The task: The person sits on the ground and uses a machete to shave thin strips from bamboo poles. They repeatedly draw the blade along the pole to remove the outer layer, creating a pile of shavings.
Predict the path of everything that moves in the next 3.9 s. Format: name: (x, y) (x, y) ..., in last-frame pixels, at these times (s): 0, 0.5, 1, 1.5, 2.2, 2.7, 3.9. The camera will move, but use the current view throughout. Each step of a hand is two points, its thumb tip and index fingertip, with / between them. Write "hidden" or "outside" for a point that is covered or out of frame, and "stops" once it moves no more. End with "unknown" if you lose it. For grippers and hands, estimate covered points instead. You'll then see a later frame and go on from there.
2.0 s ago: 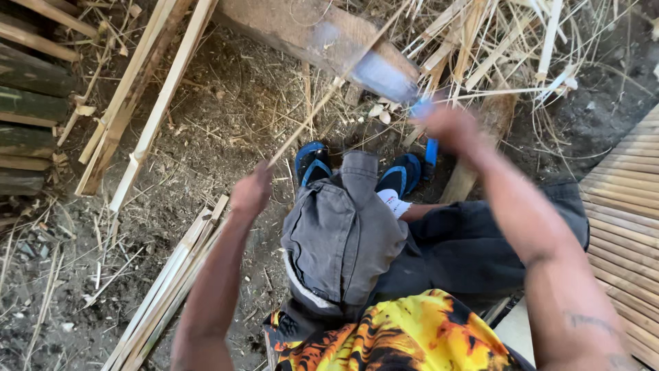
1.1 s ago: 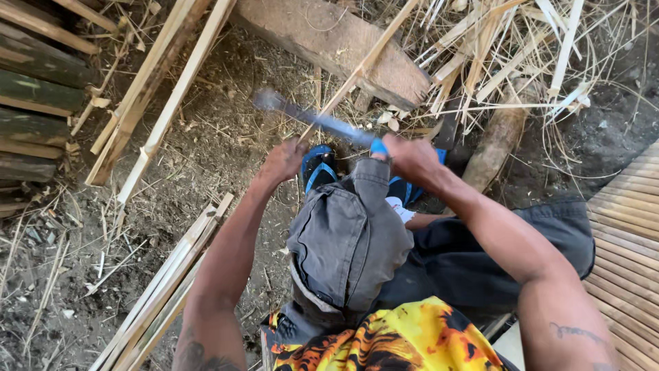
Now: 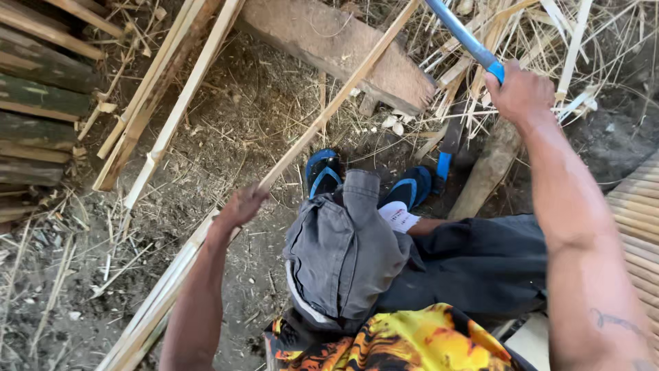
machete with blue handle: (459, 33) (472, 38) (334, 135) (376, 86) (506, 32) (386, 72) (483, 43)
long thin bamboo strip: (293, 153) (289, 152) (324, 117) (322, 119) (286, 157) (328, 134) (285, 156)
left hand: (265, 187)/(265, 197) (270, 189)/(261, 195) (302, 147)/(296, 146) (292, 160)/(286, 159) (246, 210)/(243, 200) (317, 154)/(313, 156) (238, 213)/(234, 202)
right hand: (485, 76)/(508, 77) (487, 84)/(502, 87) (384, 156)/(404, 151) (407, 134)/(423, 131) (510, 73)/(518, 84) (406, 121)/(421, 121) (494, 91)/(502, 100)

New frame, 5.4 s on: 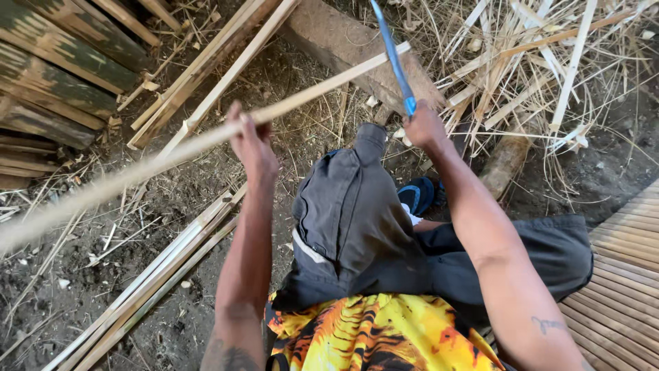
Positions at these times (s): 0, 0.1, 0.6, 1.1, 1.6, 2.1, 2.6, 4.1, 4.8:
machete with blue handle: (393, 58) (387, 69) (388, 95) (440, 87) (390, 92) (353, 113) (382, 90) (446, 42) (497, 51)
long thin bamboo strip: (229, 131) (210, 99) (229, 74) (339, 122) (355, 111) (341, 117) (318, 129) (310, 134) (288, 141)
left hand: (243, 117)/(237, 106) (225, 84)/(217, 68) (217, 69)/(238, 72) (327, 133)/(323, 136) (337, 141)/(335, 133) (313, 147)/(308, 157) (277, 173)/(274, 184) (282, 161)/(276, 167) (266, 170)/(257, 160)
right hand: (407, 119)/(421, 111) (400, 127)/(411, 115) (391, 152)/(401, 149) (425, 141)/(435, 146) (414, 132)/(425, 132) (395, 140)/(408, 136) (415, 121)/(430, 121) (461, 76)/(475, 85) (499, 84)/(508, 87)

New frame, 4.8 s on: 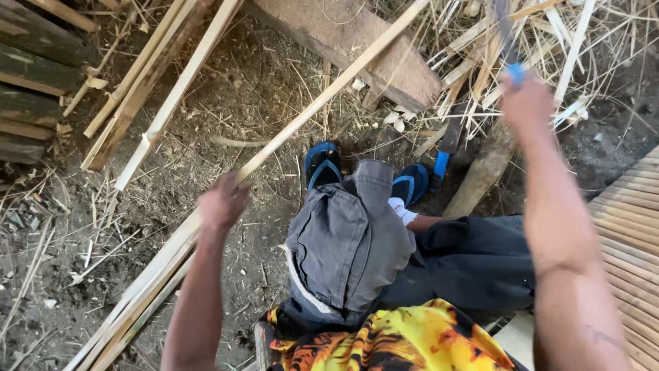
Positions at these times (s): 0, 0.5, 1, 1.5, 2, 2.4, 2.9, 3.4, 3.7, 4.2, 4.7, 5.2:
machete with blue handle: (507, 36) (377, 80) (400, 57) (399, 84) (341, 118) (420, 49) (438, 39) (417, 59) (342, 122) (327, 147) (337, 138) (344, 114)
long thin bamboo strip: (270, 149) (300, 149) (289, 163) (270, 164) (305, 153) (300, 160) (279, 181) (311, 140) (301, 148) (299, 155) (285, 165) (281, 166)
left hand: (248, 186)/(237, 174) (291, 159)/(281, 165) (278, 179)/(270, 181) (245, 196)/(239, 199) (302, 160)/(299, 159) (292, 174)/(288, 170) (260, 212)/(256, 209) (360, 87)/(355, 90) (309, 144)/(308, 149) (288, 165)/(286, 162) (273, 181)/(269, 181) (281, 174)/(274, 168)
right hand: (507, 78)/(517, 78) (409, 121)/(427, 115) (427, 102)/(443, 98) (448, 116)/(467, 109) (385, 157)/(398, 153) (433, 95)/(453, 92) (458, 86)/(476, 91) (429, 110)/(441, 116) (394, 139)/(407, 129) (383, 166)/(388, 154) (391, 153)/(409, 146) (389, 141)/(405, 135)

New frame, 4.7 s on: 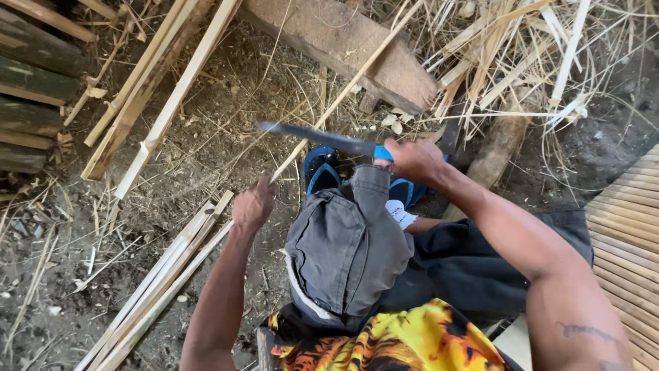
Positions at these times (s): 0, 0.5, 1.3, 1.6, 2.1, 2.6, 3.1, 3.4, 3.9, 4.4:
machete with blue handle: (334, 140) (340, 116) (367, 81) (375, 76) (437, 51) (412, 58) (471, 31) (324, 142) (408, 57) (450, 39)
long thin bamboo strip: (282, 168) (278, 168) (280, 168) (283, 162) (272, 186) (298, 151) (287, 169) (307, 155) (291, 158) (287, 164)
left hand: (270, 184)/(267, 184) (278, 176)/(271, 170) (281, 180)/(278, 178) (277, 168)/(278, 163) (260, 211)/(252, 204) (340, 103)/(344, 82) (262, 194)/(268, 200) (301, 159)/(300, 173) (287, 166)/(280, 167) (279, 177)/(275, 180)
right hand: (387, 154)/(405, 148) (386, 143)/(401, 137) (406, 134)/(421, 129) (406, 127)/(422, 119) (453, 96)/(471, 101) (423, 109)/(437, 116) (473, 69)/(485, 77) (378, 159)/(390, 152) (428, 103)/(439, 110) (460, 82)/(478, 85)

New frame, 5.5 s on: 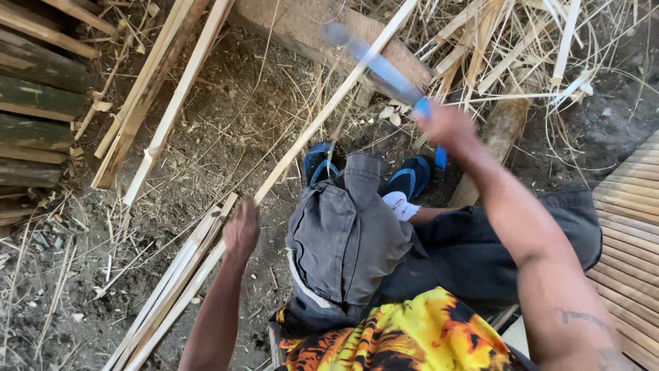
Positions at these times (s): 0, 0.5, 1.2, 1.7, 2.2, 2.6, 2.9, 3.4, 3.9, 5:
machete with blue handle: (383, 70) (402, 54) (338, 148) (409, 54) (427, 25) (397, 48) (483, 24) (378, 73) (338, 121) (366, 76)
long thin bamboo strip: (278, 171) (294, 161) (294, 162) (284, 158) (279, 158) (280, 163) (278, 167) (289, 165) (292, 162) (305, 157)
left hand: (256, 206)/(250, 194) (314, 143)/(300, 133) (287, 176)/(275, 187) (276, 188)/(258, 181) (272, 186)/(260, 192) (274, 181)/(261, 180) (269, 187)/(256, 187) (279, 183)/(270, 197) (280, 176)/(281, 194) (299, 168)/(295, 184)
right hand: (415, 114)/(432, 115) (418, 104)/(434, 107) (394, 163)/(411, 149) (438, 98)/(457, 93) (442, 82)/(459, 80) (426, 97)/(443, 94) (474, 70)/(486, 79) (415, 115)/(430, 109) (382, 154)/(398, 145) (410, 120)/(425, 119)

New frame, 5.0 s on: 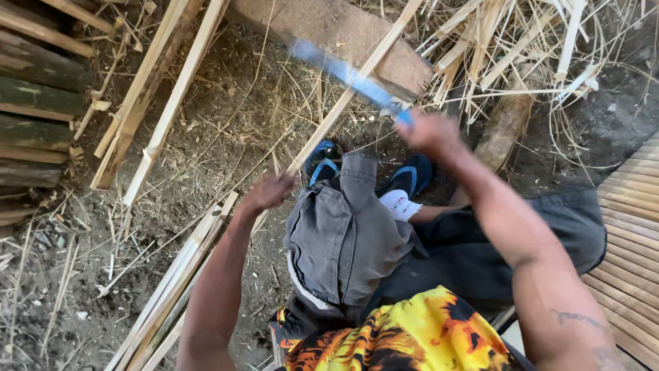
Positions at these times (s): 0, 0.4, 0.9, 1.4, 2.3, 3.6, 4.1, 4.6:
machete with blue handle: (358, 81) (394, 63) (302, 153) (382, 64) (473, 38) (343, 77) (344, 86) (332, 90)
long thin bamboo strip: (299, 162) (291, 162) (290, 160) (287, 158) (263, 195) (156, 348) stops
bunch of thin bamboo shavings: hidden hidden hidden hidden hidden (232, 151) (232, 151) (254, 130)
left hand: (293, 174)/(289, 189) (270, 193)/(270, 209) (286, 170)/(278, 175) (285, 165)/(282, 159) (272, 197)/(255, 183) (211, 183)/(215, 179) (234, 97)/(213, 82) (256, 178)/(240, 158)
right hand: (402, 124)/(417, 123) (436, 102)/(449, 102) (369, 170)/(379, 162) (414, 121)/(427, 123) (464, 92)/(472, 99) (377, 139)/(385, 134) (368, 141)/(377, 141) (355, 142)/(362, 143)

